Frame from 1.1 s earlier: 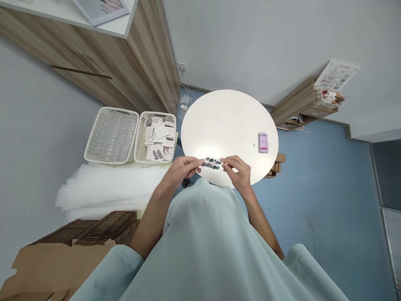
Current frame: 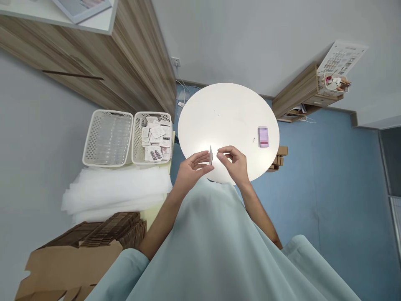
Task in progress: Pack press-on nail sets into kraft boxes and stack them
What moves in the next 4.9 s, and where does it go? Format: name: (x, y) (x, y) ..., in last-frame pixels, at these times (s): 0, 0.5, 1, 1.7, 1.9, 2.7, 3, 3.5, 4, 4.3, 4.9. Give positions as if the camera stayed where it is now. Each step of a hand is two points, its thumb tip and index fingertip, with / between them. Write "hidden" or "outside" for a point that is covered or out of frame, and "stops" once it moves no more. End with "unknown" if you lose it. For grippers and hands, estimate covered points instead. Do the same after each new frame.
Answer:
white card of teal press-on nails: (211, 156) (213, 157) (211, 153) (211, 156) (210, 155) (195, 162) stops
left hand: (216, 167)/(210, 152) (207, 157)/(204, 155) (220, 160)/(208, 146) (207, 155)/(205, 155) (206, 154)/(202, 154) (185, 163)/(185, 162) (168, 167)/(169, 165) (122, 157)/(119, 151) (127, 147)/(115, 143) (129, 145)/(114, 142) (130, 151)/(104, 135)
right hand: (216, 153)/(217, 152) (223, 148)/(224, 153) (219, 146)/(219, 152) (220, 145)/(220, 152) (219, 144)/(219, 151) (192, 166)/(186, 151) (196, 167)/(192, 151) (182, 164)/(179, 145) (175, 166)/(172, 147) (175, 168)/(174, 149) (167, 166)/(167, 144)

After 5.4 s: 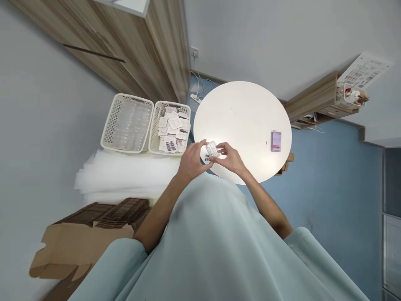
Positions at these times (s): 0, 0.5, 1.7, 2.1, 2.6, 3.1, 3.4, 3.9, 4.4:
white card of teal press-on nails: (209, 157) (209, 157) (209, 157) (209, 157) (209, 157) (210, 157) (210, 157) (211, 158) (221, 156)
clear hinged plastic case: (212, 150) (238, 157) (241, 166) (239, 171) (235, 169) (220, 167) (197, 168) (180, 174) (203, 163)
left hand: (212, 160)/(208, 140) (236, 160)/(226, 141) (246, 174)/(241, 160) (243, 177)/(239, 164) (230, 180)/(227, 156) (218, 172)/(212, 153) (195, 173)/(186, 157) (175, 175)/(168, 161) (201, 167)/(194, 153)
right hand: (210, 158)/(216, 148) (239, 172)/(240, 145) (243, 181)/(239, 155) (243, 183)/(237, 160) (243, 169)/(241, 168) (227, 158)/(225, 162) (215, 156)/(216, 155) (210, 161)/(211, 155) (223, 156)/(224, 153)

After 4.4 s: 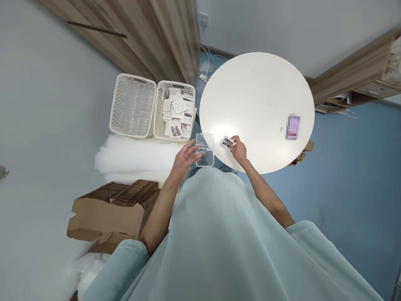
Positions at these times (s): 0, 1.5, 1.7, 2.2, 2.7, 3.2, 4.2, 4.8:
white card of teal press-on nails: (227, 143) (250, 157) (248, 161) (245, 160) (247, 153) (248, 154) (218, 144) (213, 148)
clear hinged plastic case: (205, 150) (263, 149) (259, 153) (254, 155) (254, 155) (255, 155) (219, 144) (212, 148)
left hand: (202, 154)/(196, 139) (242, 154)/(237, 134) (240, 157)/(237, 138) (233, 155)/(229, 137) (232, 146)/(230, 133) (234, 148)/(230, 132) (215, 145)/(212, 143) (206, 153)/(205, 147)
right hand: (229, 143)/(231, 140) (257, 143)/(255, 141) (259, 132)/(253, 138) (259, 136)/(253, 136) (249, 161)/(254, 150) (248, 159)/(246, 163) (221, 147)/(222, 150) (218, 150)/(219, 153)

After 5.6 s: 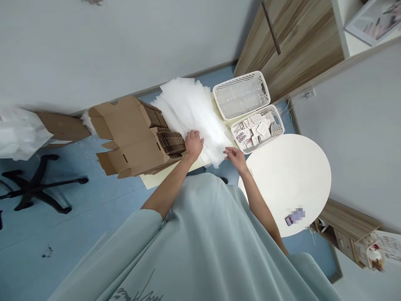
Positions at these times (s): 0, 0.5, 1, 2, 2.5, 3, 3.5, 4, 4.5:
white card of teal press-on nails: (253, 177) (250, 174) hidden hidden (250, 178) (253, 180) (257, 197) (257, 197) hidden
clear hinged plastic case: (253, 177) (250, 174) hidden hidden (250, 178) (253, 180) (257, 197) stops
white foam wrapping sheet: (197, 120) (200, 123) (259, 155) (270, 197) (267, 194) (265, 193) (266, 196) (270, 197) (266, 190)
left hand: (203, 138)/(201, 134) (207, 147)/(212, 146) (254, 172)/(252, 152) (258, 185)/(259, 180) (242, 178)/(250, 175) (246, 181)/(254, 174) (250, 195)/(257, 192) (251, 196)/(260, 189) (253, 191)/(251, 187)
right hand: (225, 150)/(224, 149) (218, 142)/(221, 139) (274, 173)/(267, 173) (273, 209)/(266, 209) (267, 205)/(265, 206) (254, 211)/(255, 209) (257, 215)/(257, 213) (257, 205)/(257, 203) (249, 193)/(247, 191)

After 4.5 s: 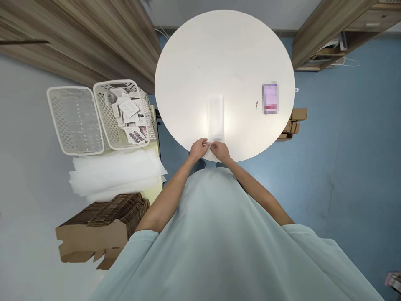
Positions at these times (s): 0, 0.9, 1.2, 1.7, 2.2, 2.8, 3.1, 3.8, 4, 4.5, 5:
white foam wrapping sheet: (216, 126) (215, 127) (215, 128) (217, 125) (216, 126) (212, 125) (211, 123) (211, 122) (212, 125) (212, 138) (212, 134)
left hand: (208, 143)/(208, 140) (208, 140)/(209, 143) (208, 140)/(208, 142) (219, 149)/(220, 140) (209, 150)/(218, 140) (218, 146)/(209, 134) (211, 140)/(202, 132) (210, 144)/(214, 130) (212, 148)/(215, 133) (214, 155)/(214, 148) (205, 142)/(206, 140)
right hand: (211, 147)/(210, 147) (220, 141)/(223, 140) (219, 141)/(221, 141) (221, 140)/(222, 140) (226, 141)/(224, 136) (221, 139)/(219, 136) (218, 135)/(220, 133) (218, 135)/(213, 130) (219, 143)/(215, 134) (218, 152)/(217, 145) (216, 135)/(218, 128)

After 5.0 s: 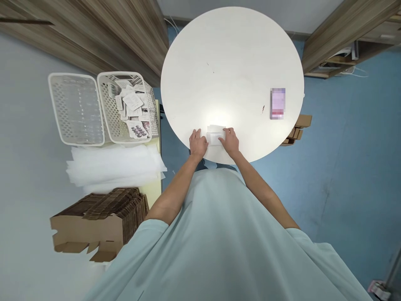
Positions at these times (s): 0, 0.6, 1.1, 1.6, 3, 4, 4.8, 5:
white foam wrapping sheet: (216, 135) (214, 138) (217, 132) (221, 131) (187, 137) stops
flat kraft box blank: (87, 236) (87, 236) (87, 236) (87, 236) (87, 236) (84, 244) stops
left hand: (207, 143)/(209, 141) (206, 146)/(206, 139) (216, 133)/(212, 132) (217, 138)/(215, 131) (175, 169)/(176, 162) (123, 230)/(119, 224) (118, 227)/(122, 218) (118, 226)/(123, 220)
right hand: (220, 136)/(222, 129) (214, 147)/(215, 136) (219, 137)/(220, 137) (228, 135)/(227, 131) (203, 154)/(203, 150) (133, 225)/(136, 213) (129, 223)/(129, 219) (132, 221)/(133, 217)

